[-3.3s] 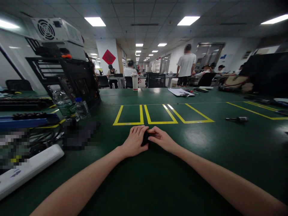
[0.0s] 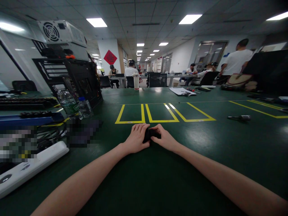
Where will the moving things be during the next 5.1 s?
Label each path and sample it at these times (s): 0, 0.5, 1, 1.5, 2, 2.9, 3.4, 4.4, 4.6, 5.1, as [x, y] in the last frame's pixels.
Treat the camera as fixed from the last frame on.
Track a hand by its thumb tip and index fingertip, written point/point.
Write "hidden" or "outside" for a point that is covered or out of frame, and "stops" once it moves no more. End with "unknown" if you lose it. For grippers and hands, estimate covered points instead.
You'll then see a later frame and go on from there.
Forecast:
black computer mouse: [150, 134] [145, 127] [144, 131] [96, 168] [117, 156] [148, 139] stops
left hand: [150, 142]/[152, 126] [147, 130]/[146, 122] [149, 138]/[147, 127] [100, 173]/[106, 154] unknown
right hand: [152, 138]/[151, 130] [154, 141]/[155, 129] [148, 140]/[146, 129] [118, 185]/[115, 164] [152, 151]/[149, 149] [151, 141]/[150, 129] [151, 141]/[150, 131] [151, 144]/[151, 135] stops

